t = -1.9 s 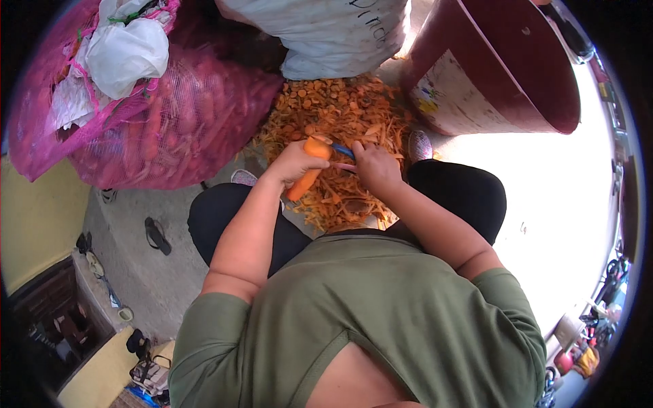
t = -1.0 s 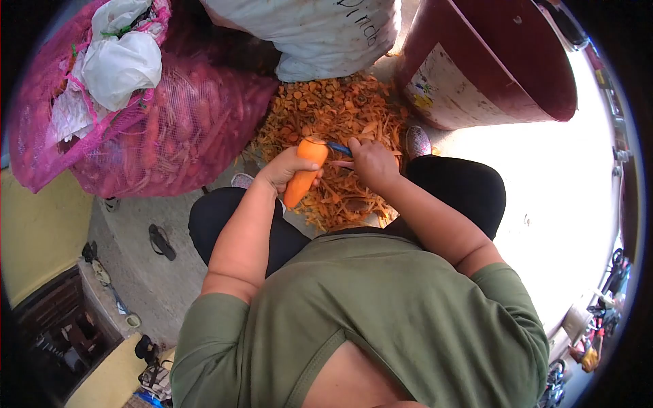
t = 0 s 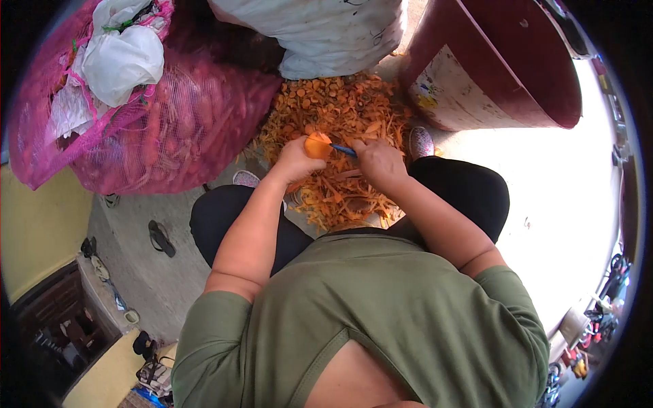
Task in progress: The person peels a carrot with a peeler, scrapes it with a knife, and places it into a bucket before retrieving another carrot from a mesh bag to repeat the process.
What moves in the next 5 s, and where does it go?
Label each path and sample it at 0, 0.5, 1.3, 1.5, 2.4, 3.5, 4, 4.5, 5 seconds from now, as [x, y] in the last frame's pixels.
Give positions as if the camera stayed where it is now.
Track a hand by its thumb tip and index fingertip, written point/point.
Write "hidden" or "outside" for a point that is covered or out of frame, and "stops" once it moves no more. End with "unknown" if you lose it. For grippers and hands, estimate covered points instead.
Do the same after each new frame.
peeled orange carrot: [317, 148] [321, 150] [316, 146] [318, 147] [311, 150] [316, 158] [316, 172] [315, 178] [315, 186]
blue utility knife: [345, 150] [346, 151] [341, 149] [342, 150] [347, 138] [370, 113] [362, 109] [333, 131] [367, 111]
pink Y-shaped peeler: hidden hidden [335, 174] [344, 174] [331, 161] [347, 168] [340, 165] [325, 192] [345, 161]
left hand: [325, 164]/[319, 147] [329, 168]/[318, 146] [322, 163]/[308, 136] [321, 166]/[308, 140] [318, 152]/[314, 126] [308, 129]/[321, 130] [304, 144]/[321, 151] [305, 151]/[322, 156] [307, 154]/[324, 167]
right hand: [355, 167]/[363, 153] [364, 162]/[367, 157] [349, 163]/[358, 155] [343, 172]/[361, 157] [352, 149]/[358, 143] [350, 149]/[367, 135] [342, 132]/[359, 128] [320, 158]/[337, 149] [346, 121]/[363, 122]

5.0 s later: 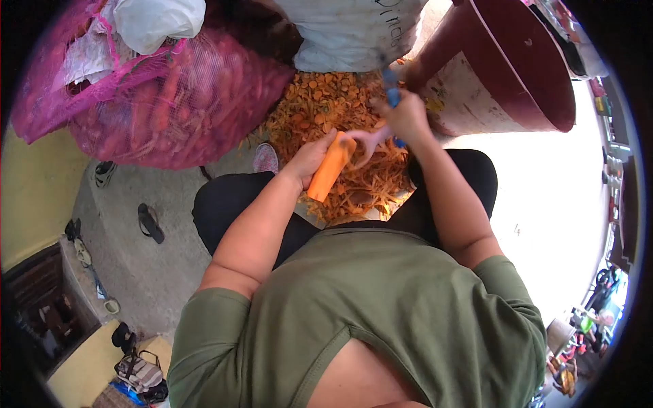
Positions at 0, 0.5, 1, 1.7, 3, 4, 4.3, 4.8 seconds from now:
peeled orange carrot: [332, 166] [328, 167] [328, 166] [326, 169] [497, 65] stops
blue utility knife: [393, 97] [421, 79] [409, 81] [409, 97] [375, 117] [353, 119] [349, 115] [347, 114]
pink Y-shaped peeler: [368, 141] [384, 115] [375, 122] [381, 141] [356, 140] [347, 152] [345, 148] [341, 146]
pink mesh bag of carrots: [66, 57] [66, 57] [66, 57] [66, 57] [66, 57] [71, 50] [76, 40] [78, 39]
left hand: [333, 130]/[346, 146] [329, 131]/[341, 143] [326, 127]/[339, 137] [343, 136]/[354, 144] [356, 139]/[346, 138] [99, 53]/[104, 48] [96, 30]/[105, 22] outside/[95, 1]
right hand: [374, 103]/[387, 107] [399, 85]/[411, 93] [388, 89]/[400, 98] [393, 103]/[402, 109] [365, 128]/[369, 116] [352, 136]/[375, 134] [348, 130]/[370, 131] [345, 127]/[367, 128]

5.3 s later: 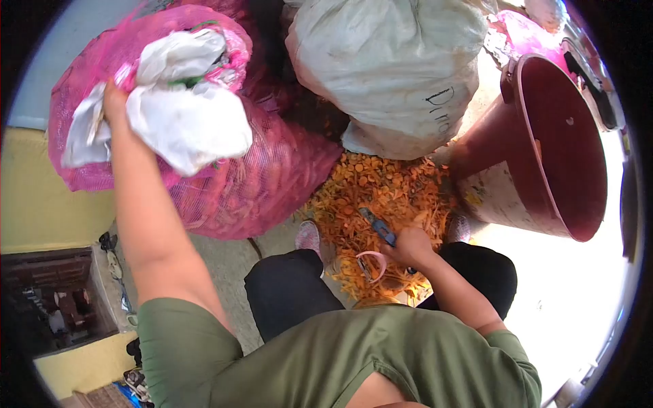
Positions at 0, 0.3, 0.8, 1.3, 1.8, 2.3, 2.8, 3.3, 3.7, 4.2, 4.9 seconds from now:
blue utility knife: [384, 231] [386, 235] [385, 235] [388, 232] [393, 229] [390, 224] [364, 170] [258, 79] [245, 85] [241, 87] [230, 92]
pink Y-shaped peeler: [375, 263] [379, 267] [378, 269] [379, 259] [382, 238] [374, 232] [346, 185] [269, 115] [267, 123] [263, 125] [258, 135]
pink mesh bag of carrots: [122, 87] [111, 96] [114, 96] [109, 103] [114, 97] [117, 102] [106, 116] [103, 123] stops
crumpled white paper lining: [182, 122] [160, 174] [188, 114] [181, 90] [190, 118] [172, 118] [177, 129] [179, 137] [180, 139] [181, 143] [177, 149]
left hand: [116, 78]/[137, 67] [84, 142]/[103, 127] [163, 74]/[178, 68] [220, 48]/[221, 47] [168, 136]/[162, 130] [223, 90]/[214, 67] [226, 92]/[213, 83] [225, 101]/[215, 94] [224, 98]/[216, 98] [226, 102]/[218, 107] [218, 111]/[213, 116]
right hand: [382, 249]/[403, 244] [384, 251]/[403, 248] [383, 254]/[403, 250] [381, 252]/[405, 249] [389, 245]/[408, 239] [382, 241]/[400, 232] [356, 188]/[374, 177] [267, 94]/[274, 81] [265, 106]/[269, 90] [262, 108]/[265, 92] [247, 116]/[256, 99]

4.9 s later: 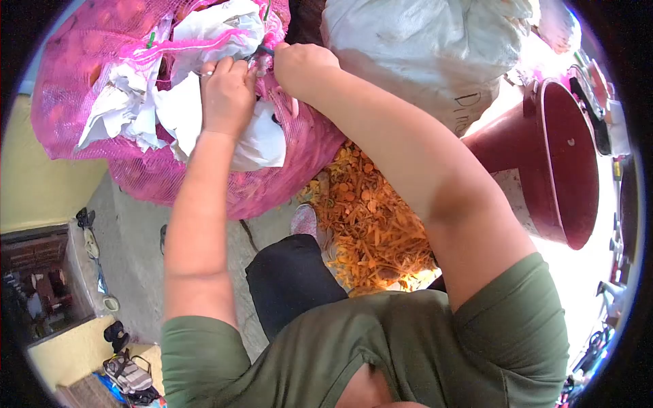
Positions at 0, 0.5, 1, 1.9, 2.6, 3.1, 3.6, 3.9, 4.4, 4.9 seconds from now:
blue utility knife: [267, 51] [274, 61] [286, 67] [362, 117] [334, 86] [337, 96] [318, 69] [280, 51] [243, 53] [262, 69]
pink Y-shaped peeler: [293, 105] [305, 116] [303, 114] [353, 153] [318, 129] [323, 138] [316, 123] [285, 107] [230, 101] [262, 129]
pink mesh bag of carrots: [114, 61] [117, 57] [117, 57] [122, 50] [102, 66] [108, 62] [103, 63] [97, 68] [91, 78] [90, 82]
crumpled white paper lining: [189, 110] [192, 114] [191, 115] [189, 90] [175, 100] [188, 109] [210, 112] [202, 115] [191, 128] [198, 133]
left hand: [254, 70]/[246, 74] [254, 74]/[246, 78] [252, 73]/[243, 78] [266, 56]/[255, 27] [241, 44]/[240, 32] [255, 68]/[239, 62] [198, 49]/[197, 28] [196, 67]/[200, 52] [199, 49]/[191, 34] [189, 93]/[174, 99]
right hand: [283, 82]/[296, 65] [297, 96]/[301, 74] [302, 91]/[310, 82] [376, 133]/[376, 122] [342, 103]/[346, 95] [346, 116]/[351, 107] [327, 93]/[334, 76] [297, 75]/[282, 55] [238, 79]/[222, 65] [266, 98]/[253, 82]

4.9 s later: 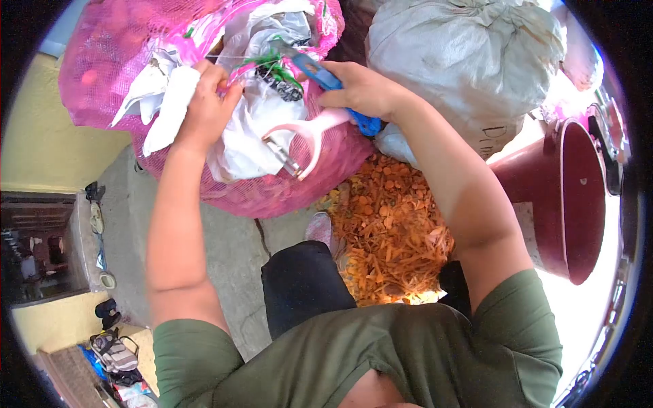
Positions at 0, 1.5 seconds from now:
blue utility knife: [318, 74] [238, 35]
pink mesh bag of carrots: [138, 49] [130, 61]
left hand: [240, 83]/[224, 86] [263, 91]/[237, 73]
right hand: [320, 103]/[306, 85] [270, 34]/[266, 22]

